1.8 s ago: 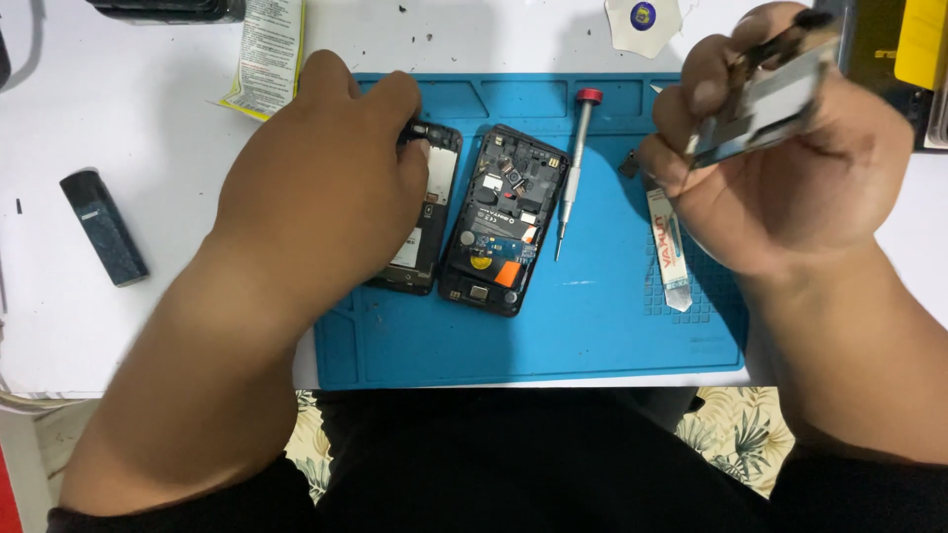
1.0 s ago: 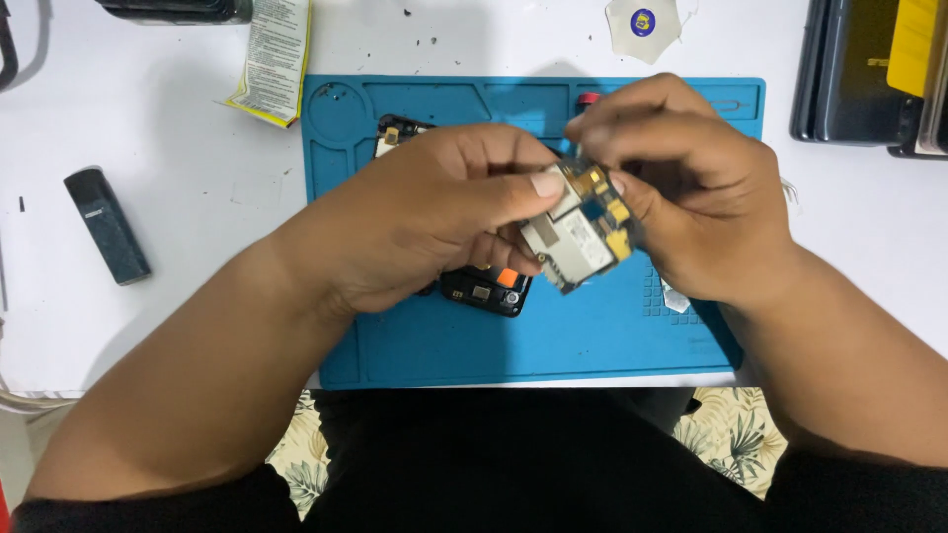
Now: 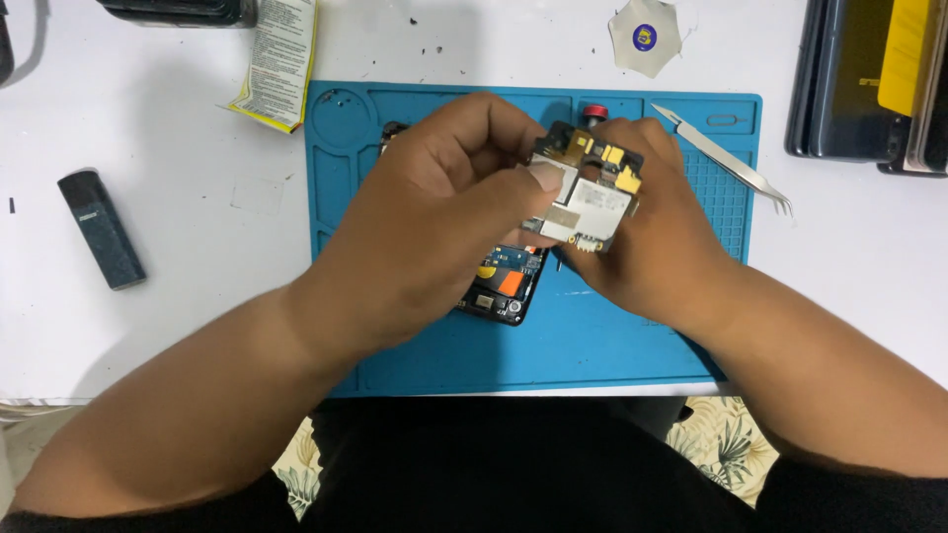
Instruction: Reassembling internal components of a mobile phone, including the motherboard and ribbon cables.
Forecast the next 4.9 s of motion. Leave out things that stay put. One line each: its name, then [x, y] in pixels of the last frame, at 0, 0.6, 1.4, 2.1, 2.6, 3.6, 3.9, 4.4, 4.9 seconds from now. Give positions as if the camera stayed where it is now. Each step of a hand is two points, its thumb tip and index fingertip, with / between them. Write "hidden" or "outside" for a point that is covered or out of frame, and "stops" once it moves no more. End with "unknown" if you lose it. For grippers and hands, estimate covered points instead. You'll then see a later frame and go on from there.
phone motherboard: [584, 188] [561, 213] stops
tiny front camera module: hidden [677, 204] [616, 224] [608, 219] [611, 222] [606, 224] stops
left hand: [553, 174]/[556, 168] [567, 209]/[583, 151] [571, 240]/[582, 157] stops
right hand: [552, 210]/[554, 180] [682, 213]/[686, 190] [624, 229]/[631, 208] [611, 218]/[626, 210] [616, 223]/[628, 212] [614, 224]/[624, 212] [611, 222]/[622, 214] [614, 223]/[626, 212] [608, 229]/[622, 218]

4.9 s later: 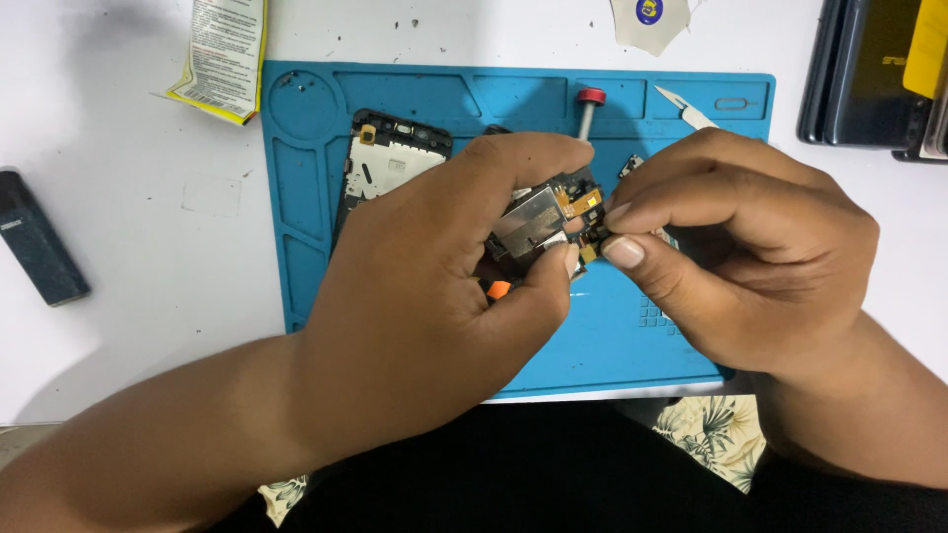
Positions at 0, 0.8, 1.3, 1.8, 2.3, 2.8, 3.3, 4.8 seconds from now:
phone motherboard: [547, 224] [538, 220] [539, 222] [532, 228] [529, 230] [535, 233] [531, 231] [577, 226]
tiny front camera module: [597, 232] [603, 235] [602, 241] [595, 250] [593, 257] [599, 255] [595, 254] hidden
left hand: [559, 256]/[575, 160] [569, 237]/[570, 153] [568, 242]/[570, 154] [551, 254]/[568, 172] [554, 259]/[563, 182] [554, 237]/[566, 174] [557, 242]/[561, 175] [559, 194]/[590, 203]
right hand: [605, 238]/[621, 225] [609, 283]/[628, 209] [610, 279]/[631, 219] [608, 271]/[615, 226] [607, 279]/[610, 234] [614, 275]/[617, 231] [607, 264]/[618, 206] [599, 224]/[605, 205]

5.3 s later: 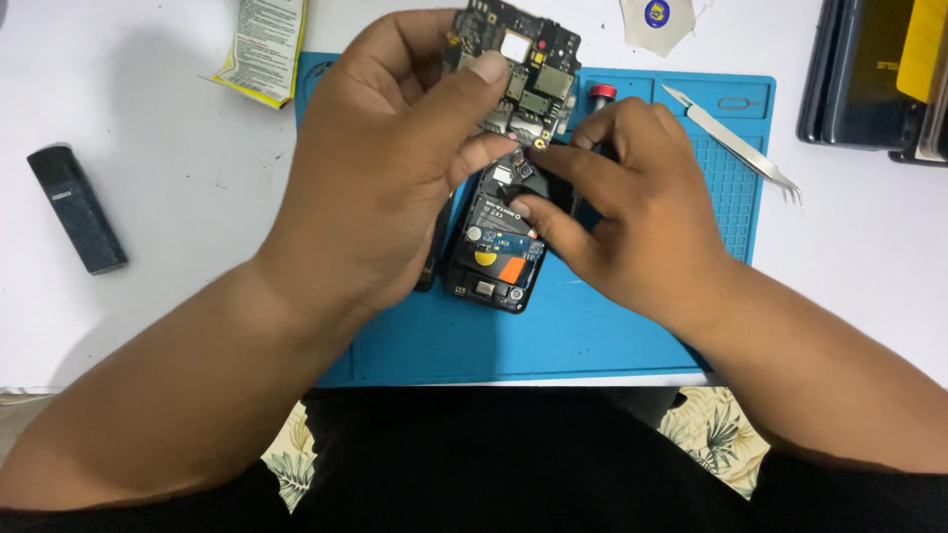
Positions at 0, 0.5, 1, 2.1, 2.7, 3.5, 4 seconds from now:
phone motherboard: [515, 71] [540, 102] [538, 89] [583, 165] [573, 180] [581, 185] [585, 186]
square rear camera module with flex connector: [524, 172] hidden hidden [600, 181] [589, 169] [589, 178] [592, 180]
left hand: [492, 60]/[494, 37] [524, 100]/[518, 72] [519, 95]/[509, 60] [579, 179]/[582, 200] [550, 183]/[576, 89] [557, 196]/[602, 147] [561, 197]/[601, 149]
right hand: [513, 205]/[538, 155] [539, 176]/[551, 164] [595, 151]/[610, 139] [607, 188]/[627, 166] [601, 174]/[627, 156] [598, 189]/[610, 180] [602, 190]/[614, 181]

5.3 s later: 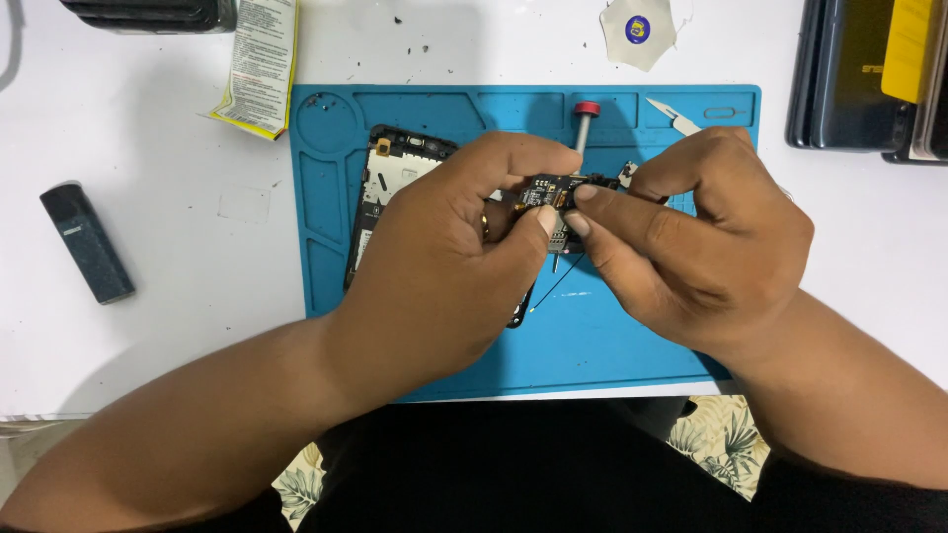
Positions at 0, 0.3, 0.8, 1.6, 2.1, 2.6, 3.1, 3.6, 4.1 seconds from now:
phone motherboard: [563, 207] [563, 205] [572, 201] [584, 212] stops
square rear camera module with flex connector: [569, 198] [571, 198] [576, 196] [584, 208] [583, 212] stops
left hand: [543, 215]/[575, 167] [540, 215]/[569, 152] [547, 211]/[569, 153] [557, 222]/[557, 138] [555, 216]/[559, 144] [559, 218]/[560, 142] [557, 224]/[550, 140] [557, 214]/[537, 127] [561, 218]/[543, 120]
right hand: [585, 209]/[586, 194] [586, 219]/[591, 195] [587, 202]/[636, 154] [592, 215]/[618, 145] [590, 221]/[617, 146] [588, 227]/[613, 151] [583, 236]/[612, 158] [587, 224]/[620, 150] [587, 227]/[620, 154]

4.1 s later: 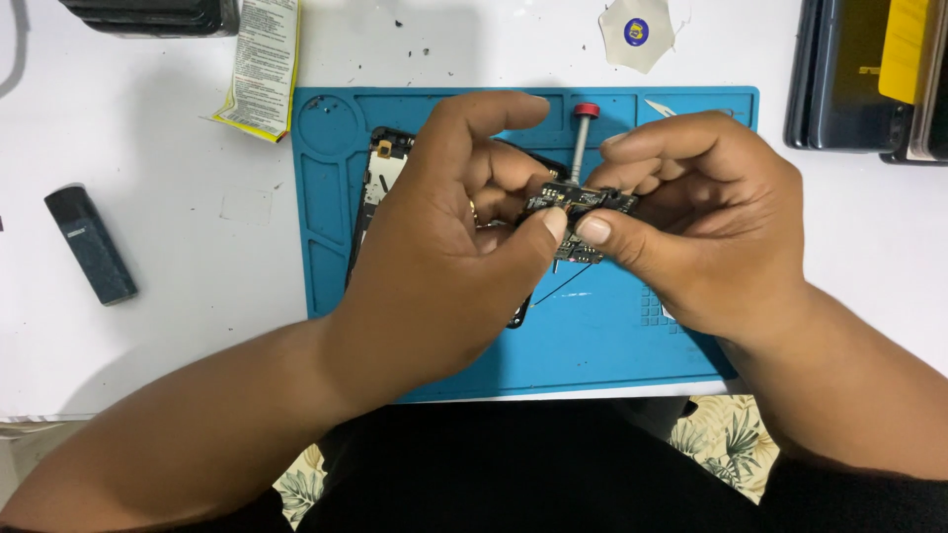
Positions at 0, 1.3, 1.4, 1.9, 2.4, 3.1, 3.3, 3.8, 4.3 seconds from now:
phone motherboard: [578, 218] [571, 194] [569, 191] [482, 87] [557, 164] [601, 113] [594, 135] [625, 212] hidden
phone display assembly with white label: [382, 181] [382, 181] [382, 181] [382, 181] [382, 181] [382, 181] [382, 181] [432, 210] [413, 168]
square rear camera module with flex connector: [575, 213] [565, 178] [561, 176] [453, 85] [539, 160] [586, 101] [574, 118] hidden hidden
left hand: [557, 217]/[540, 121] [551, 192]/[567, 146] [546, 186]/[561, 146] [456, 106]/[459, 58] [541, 181]/[547, 128] [435, 147]/[373, 100] [445, 171]/[372, 116] [462, 206]/[366, 120] [452, 107]/[394, 41]
right hand: [584, 227]/[616, 154] [604, 190]/[632, 116] [610, 183]/[635, 108] [598, 157]/[595, 144] [622, 162]/[612, 121] [664, 108]/[669, 79] [654, 113]/[647, 92] [669, 174]/[631, 164] [530, 279]/[537, 229]

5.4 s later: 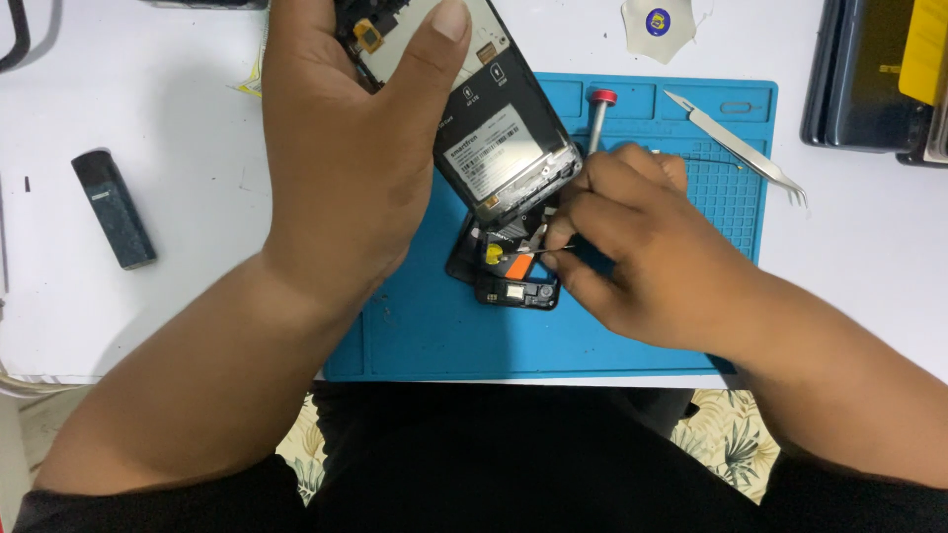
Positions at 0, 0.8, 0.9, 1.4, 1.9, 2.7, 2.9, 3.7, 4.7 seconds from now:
phone display assembly with white label: [462, 92] [582, 126] [589, 170] [584, 244] [589, 251] [600, 231] [603, 233] [622, 211] [655, 236]
small blue circuit board: [545, 249] [709, 126] [708, 130] [624, 165] [612, 174] [626, 159] [630, 162] [649, 178] hidden
left hand: [445, 19]/outside [533, 174]/[541, 69] [559, 215]/[590, 124] [585, 236]/[630, 181] [599, 241]/[640, 185] [604, 224]/[634, 151] [609, 229]/[634, 154] [603, 202]/[650, 158] [628, 253]/[687, 212]
right hand: [552, 257]/[560, 249] [719, 120]/[763, 43] [712, 128]/[747, 54] [633, 186]/[685, 155] [612, 193]/[663, 160] [615, 192]/[657, 136] [623, 183]/[652, 154] [694, 179]/[686, 156] [703, 236]/[714, 204]

